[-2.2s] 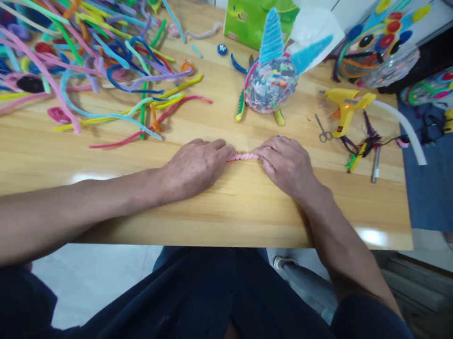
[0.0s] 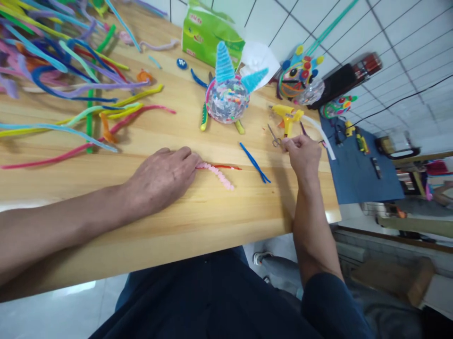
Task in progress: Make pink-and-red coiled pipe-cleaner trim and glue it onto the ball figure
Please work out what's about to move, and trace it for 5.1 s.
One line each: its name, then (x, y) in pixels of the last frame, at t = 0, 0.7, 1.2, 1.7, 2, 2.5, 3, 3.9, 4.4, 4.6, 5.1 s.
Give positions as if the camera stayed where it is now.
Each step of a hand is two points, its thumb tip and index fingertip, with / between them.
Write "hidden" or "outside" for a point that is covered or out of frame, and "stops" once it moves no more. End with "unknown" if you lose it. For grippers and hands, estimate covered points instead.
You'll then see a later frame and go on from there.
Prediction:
pink coiled pipe cleaner: (208, 168) (209, 165) (201, 163) (202, 166) (195, 168) (198, 163) stops
short red pipe cleaner: (216, 166) (210, 159) (203, 157) (206, 156) (204, 159) (197, 153) stops
yellow hot glue gun: (287, 117) (303, 118) (243, 170) (247, 161) (236, 168) (229, 178) (229, 176) (232, 171) stops
right hand: (284, 139)/(287, 143) (287, 129)/(288, 127) (239, 179)/(244, 180) (243, 170)/(249, 174) (235, 177)/(236, 178) (230, 184)/(227, 179) (230, 183)/(226, 178) (231, 178)/(228, 177) (231, 178)/(229, 177) (232, 175)/(232, 176) (231, 178)/(231, 179)

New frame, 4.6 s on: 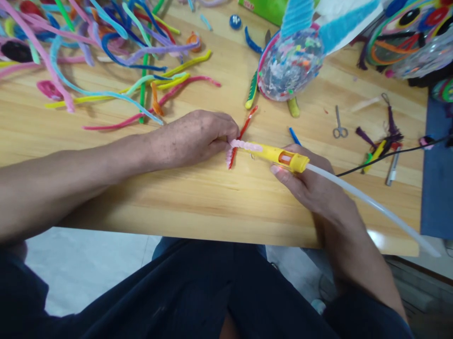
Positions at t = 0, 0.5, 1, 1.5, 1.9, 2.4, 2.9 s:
short red pipe cleaner: (240, 137) (240, 136) (241, 135) (241, 135) (238, 144) stops
left hand: (227, 142)/(230, 151) (230, 142)/(230, 151) (236, 142)/(231, 155) (240, 143)/(232, 152) (231, 142)/(230, 153) stops

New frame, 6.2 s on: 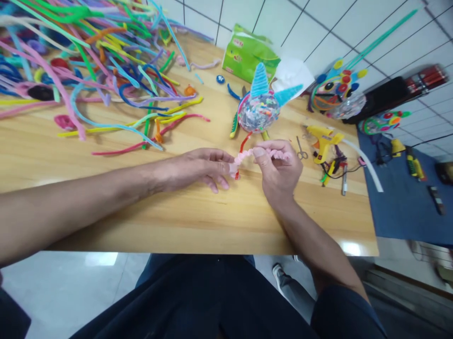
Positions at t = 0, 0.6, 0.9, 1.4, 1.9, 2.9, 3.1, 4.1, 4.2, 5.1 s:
short red pipe cleaner: (241, 149) (241, 146) (246, 150) (251, 149) hidden hidden hidden hidden hidden hidden
left hand: (239, 173)/(238, 170) (231, 175)/(229, 170) (231, 177)/(227, 173) (232, 175)/(227, 173) (234, 172)/(227, 168) (236, 170)/(227, 169) (236, 170)/(227, 170) (238, 166)/(226, 169) (238, 165)/(226, 168) (240, 157)/(222, 165)
right hand: (253, 146)/(255, 148) (243, 154)/(252, 158) (246, 153)/(249, 159) (244, 155)/(248, 157) (246, 153)/(250, 156) (244, 155)/(254, 156) (244, 155)/(252, 156) (243, 155)/(253, 143) stops

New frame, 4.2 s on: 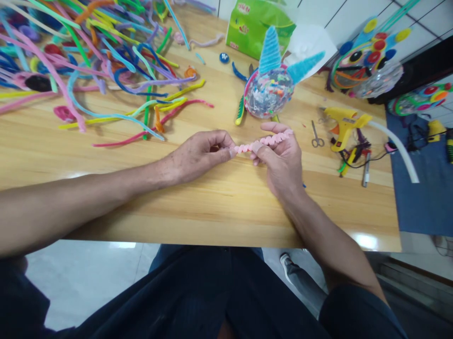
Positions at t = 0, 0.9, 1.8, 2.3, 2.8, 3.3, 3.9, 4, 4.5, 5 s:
left hand: (244, 154)/(231, 158) (246, 146)/(226, 155) (243, 157)/(230, 159) (249, 156)/(232, 157) (247, 157)/(230, 159) (246, 160)/(232, 156) (249, 157)/(230, 157) (250, 152)/(233, 155) (267, 157)/(243, 157) (261, 155)/(240, 160)
right hand: (249, 143)/(261, 128) (249, 143)/(264, 126) (246, 144)/(256, 130) (247, 144)/(257, 132) (244, 145)/(257, 136) (247, 140)/(258, 131) (249, 141)/(259, 134) (251, 140)/(260, 135) (257, 139)/(264, 133) (250, 145)/(257, 139)

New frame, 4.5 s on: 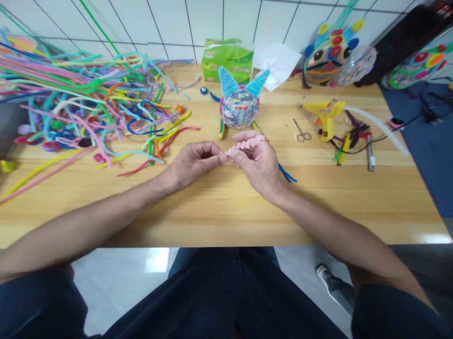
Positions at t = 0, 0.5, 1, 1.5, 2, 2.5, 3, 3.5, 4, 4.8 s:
pink coiled pipe cleaner: (237, 148) (237, 153) (233, 156) (231, 160) (228, 161) (224, 166) (226, 162) (225, 164) (225, 161) (217, 176)
short red pipe cleaner: hidden hidden hidden (231, 163) (233, 162) (224, 167) hidden hidden hidden (218, 179)
left hand: (236, 161)/(223, 164) (234, 160)/(224, 167) (233, 161)/(221, 169) (236, 160)/(227, 170) (232, 165)/(227, 169) (235, 160)/(225, 171) (234, 157)/(225, 169) (234, 164)/(222, 174) (234, 165)/(222, 172) (233, 162)/(225, 170)
right hand: (227, 148)/(235, 142) (226, 154)/(234, 147) (231, 148)/(236, 145) (229, 154)/(234, 150) (225, 155)/(231, 148) (224, 156)/(229, 156) (227, 152)/(230, 151) (228, 150)/(232, 148) (226, 153)/(230, 146) (225, 152)/(231, 150)

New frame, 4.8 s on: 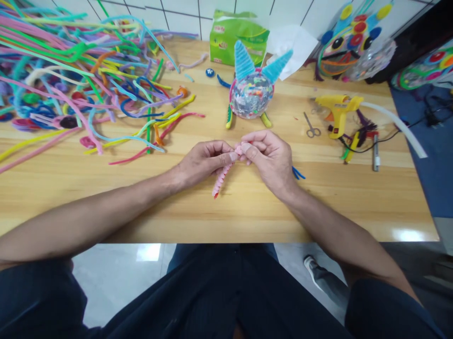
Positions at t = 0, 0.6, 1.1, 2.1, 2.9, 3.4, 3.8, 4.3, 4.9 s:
pink coiled pipe cleaner: (226, 169) (229, 172) (231, 171) (231, 171) (231, 172) (230, 173) (229, 173) (231, 172) (258, 171)
short red pipe cleaner: (226, 172) (230, 173) (232, 172) (232, 173) (232, 173) (231, 173) (231, 173) (233, 173) (259, 170)
left hand: (245, 155)/(233, 163) (230, 169)/(239, 163) (232, 173)/(238, 163) (233, 173)/(241, 158) (235, 174)/(231, 164) (235, 173)/(231, 162) (233, 173)/(236, 162) (235, 174)/(232, 162) (225, 149)/(219, 159)
right hand: (238, 142)/(241, 141) (238, 151)/(235, 151) (246, 148)/(237, 148) (243, 149)/(239, 152) (244, 154)/(238, 154) (241, 154)/(238, 155) (239, 153)/(235, 154) (257, 134)/(245, 135) (358, 133)/(368, 151)

